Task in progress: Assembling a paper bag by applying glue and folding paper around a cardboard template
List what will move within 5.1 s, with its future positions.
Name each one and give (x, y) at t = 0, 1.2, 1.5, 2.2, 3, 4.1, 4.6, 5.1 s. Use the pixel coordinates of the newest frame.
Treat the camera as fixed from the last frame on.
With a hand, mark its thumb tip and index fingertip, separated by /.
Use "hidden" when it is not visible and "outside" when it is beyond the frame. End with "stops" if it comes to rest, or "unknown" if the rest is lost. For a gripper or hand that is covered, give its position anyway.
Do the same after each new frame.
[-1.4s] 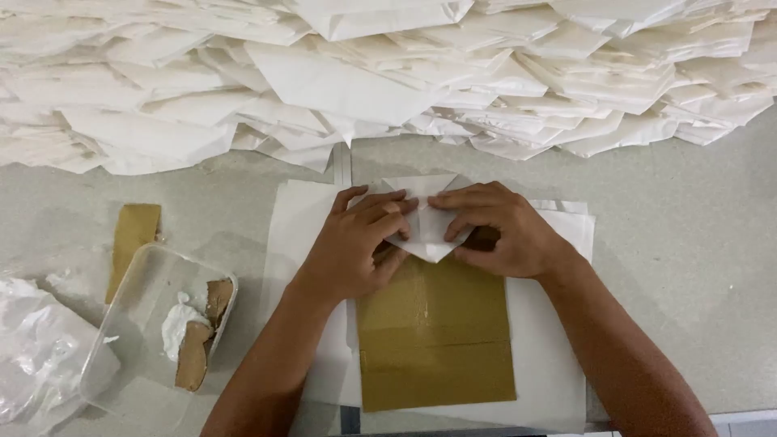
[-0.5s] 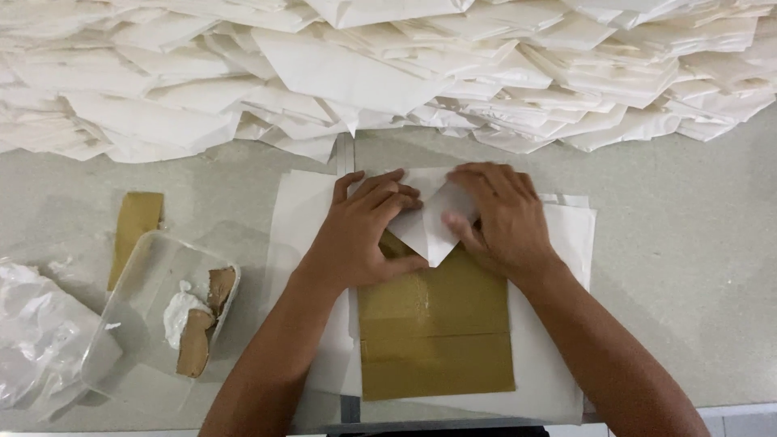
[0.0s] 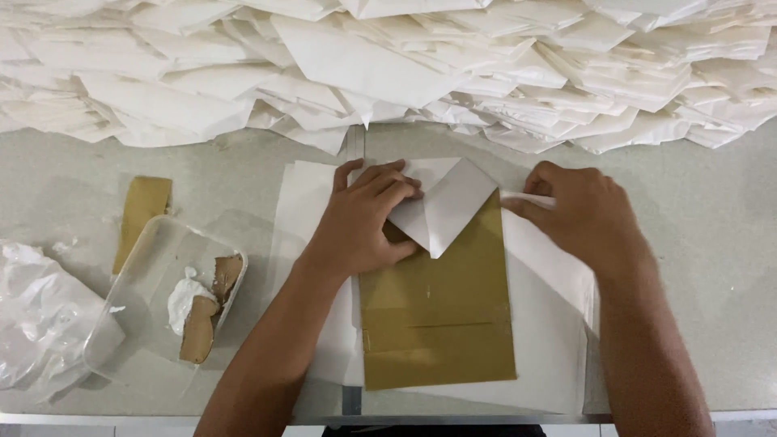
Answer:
white paper bag: (435, 204) (434, 203) (426, 203) (427, 205) (427, 206) (429, 192) stops
brown cardboard glue spreader: (198, 330) (198, 330) (195, 330) (196, 307) (473, 202) (433, 251) (435, 236) (434, 257)
clear plastic glue container: (166, 308) (166, 308) (166, 308) (168, 314) (195, 294) stops
left hand: (415, 243)/(415, 199) (411, 225)/(411, 202) (416, 242)/(408, 205) (408, 205)/(410, 210) (404, 222)/(416, 197) (387, 216)/(416, 197) stops
right hand: (504, 201)/(529, 203) (311, 311)/(299, 294) (207, 367)/(190, 354) (195, 282)/(196, 291) (455, 201)/(458, 190) (450, 237)/(441, 254) (454, 221)/(438, 227) (428, 247)/(426, 248)

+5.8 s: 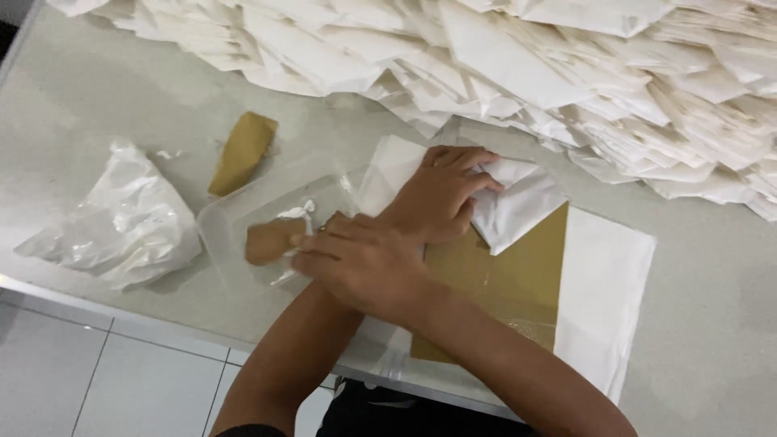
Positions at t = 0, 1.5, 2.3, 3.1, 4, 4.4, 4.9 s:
left hand: (470, 202)/(491, 192) (476, 202)/(493, 191) (481, 198)/(498, 194) (487, 209)/(493, 201) (490, 201)/(485, 195) (487, 197)/(497, 194) (486, 203)/(510, 191)
right hand: (298, 253)/(310, 262) (500, 178)/(501, 202) (526, 190)/(530, 222) (544, 216)/(541, 213) (532, 197)/(534, 205) (528, 196)/(535, 205) (526, 193)/(548, 192)

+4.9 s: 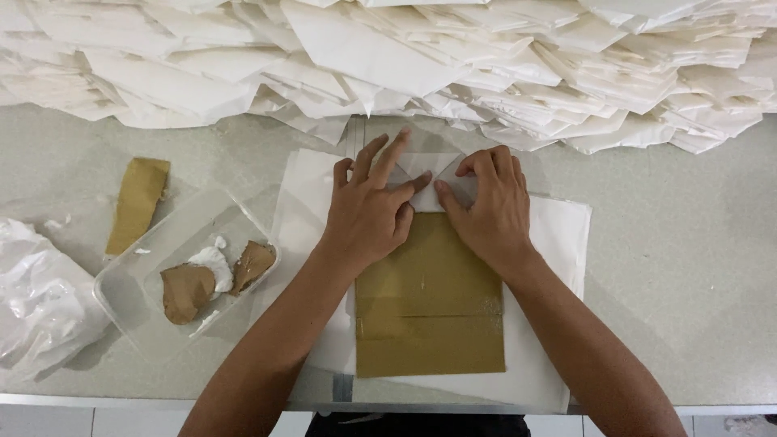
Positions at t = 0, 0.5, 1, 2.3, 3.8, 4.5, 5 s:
white paper bag: (429, 182) (426, 182) (421, 183) (421, 173) (433, 172) (418, 195) (423, 204)
tape-covered cardboard template: (429, 295) (429, 295) (429, 295) (429, 286) (436, 292) (430, 311) (439, 318)
left hand: (403, 202)/(426, 184) (396, 208)/(427, 176) (382, 205)/(414, 166) (383, 164)/(393, 162) (394, 149)/(397, 163) (403, 173)/(403, 191) (400, 191)/(399, 211)
right hand: (443, 183)/(464, 178) (433, 192)/(430, 187) (438, 198)/(425, 183) (445, 162)/(468, 153) (484, 137)/(481, 168) (437, 169)/(447, 189) (451, 169)/(472, 168)

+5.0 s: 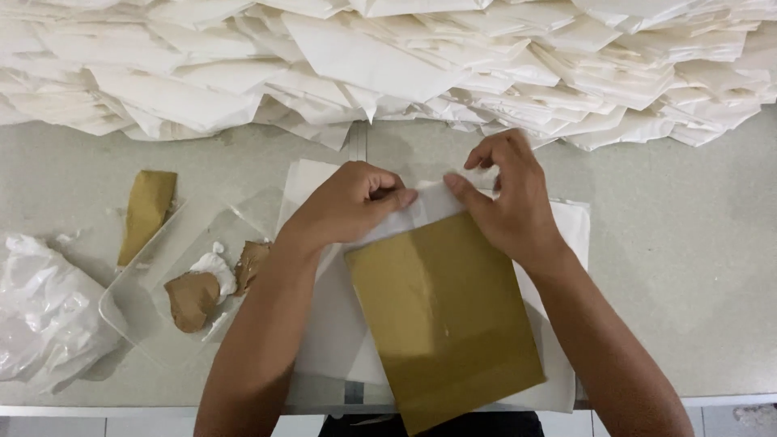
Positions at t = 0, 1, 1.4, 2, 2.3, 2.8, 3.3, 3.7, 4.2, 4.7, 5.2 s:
white paper bag: (425, 206) (442, 220) (413, 210) (414, 228) (406, 240) (417, 206) (430, 216) (354, 205) (396, 233) (412, 257) (419, 225)
tape-covered cardboard template: (444, 318) (438, 334) (450, 322) (459, 367) (459, 374) (525, 347) (577, 314) (517, 266) (528, 309) (545, 345) (547, 340)
left hand: (401, 194)/(401, 214) (429, 235)/(418, 230) (405, 192)/(379, 146) (389, 171)/(371, 145) (379, 167)/(360, 149) (354, 124)/(339, 148) (327, 186)/(330, 187) (225, 168)/(227, 197) (282, 194)/(280, 218) (293, 218)/(292, 247) (302, 165)/(301, 196)
right hand: (451, 171)/(472, 169) (476, 223)/(498, 236) (510, 329)/(486, 272) (461, 305)/(484, 230) (463, 325)/(485, 236) (514, 276)/(540, 219) (577, 218)/(576, 201) (670, 232)/(635, 224) (568, 232)/(557, 220) (562, 244)/(563, 270) (571, 220)/(584, 255)

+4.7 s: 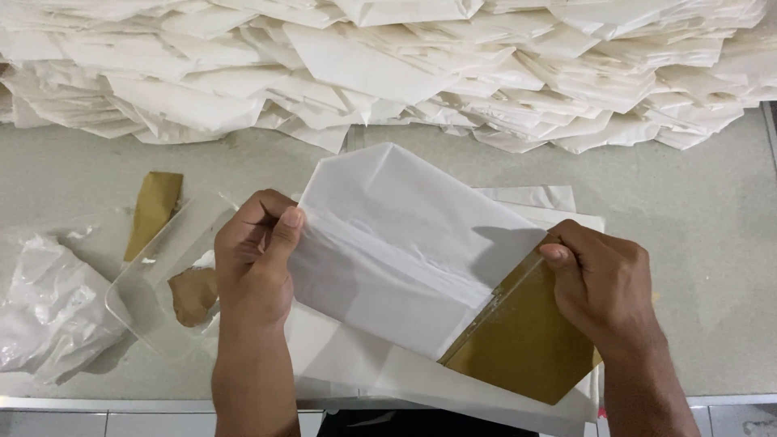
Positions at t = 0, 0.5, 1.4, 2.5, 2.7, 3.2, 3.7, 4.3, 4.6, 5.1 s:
white paper bag: (407, 249) (413, 218) (400, 207) (384, 211) (387, 210) (405, 210) (387, 222) (396, 234) (403, 233) (406, 235)
tape-covered cardboard template: (534, 330) (535, 325) (531, 289) (515, 273) (521, 272) (601, 205) (533, 233) (533, 240) (540, 240) (545, 243)
left hand: (295, 209)/(293, 237) (303, 159)/(302, 189) (300, 164)/(310, 185) (304, 201)/(296, 159) (297, 212)/(287, 167) (300, 179)/(319, 141) (327, 210)/(325, 158) (378, 161)/(363, 169) (391, 161)/(365, 167) (394, 165)/(370, 167)
right hand: (551, 237)/(554, 264) (559, 213)/(573, 248) (538, 197)/(541, 201) (489, 245)/(501, 212) (494, 211)/(508, 173) (521, 243)/(533, 283) (482, 216)/(492, 189) (475, 181)/(476, 168) (482, 177)/(484, 169) (488, 180)/(492, 172)

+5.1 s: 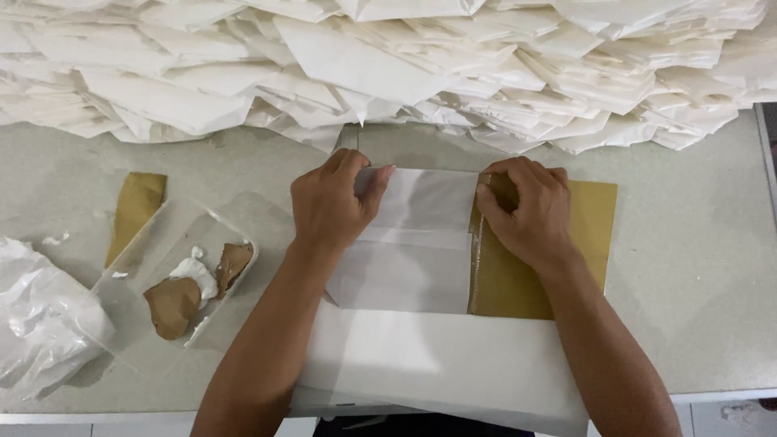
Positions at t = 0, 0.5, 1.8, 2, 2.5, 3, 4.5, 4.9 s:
left hand: (389, 169)/(364, 170) (388, 167)/(364, 171) (390, 167)/(364, 173) (390, 167)/(365, 173) (389, 168)/(366, 173) (385, 172)/(365, 172) (379, 192)/(367, 178) (374, 191)/(363, 184)
right hand: (485, 184)/(488, 176) (477, 197)/(486, 177) (467, 206)/(490, 175) (469, 212)/(486, 176) (468, 213)/(481, 177) (471, 209)/(463, 214) stops

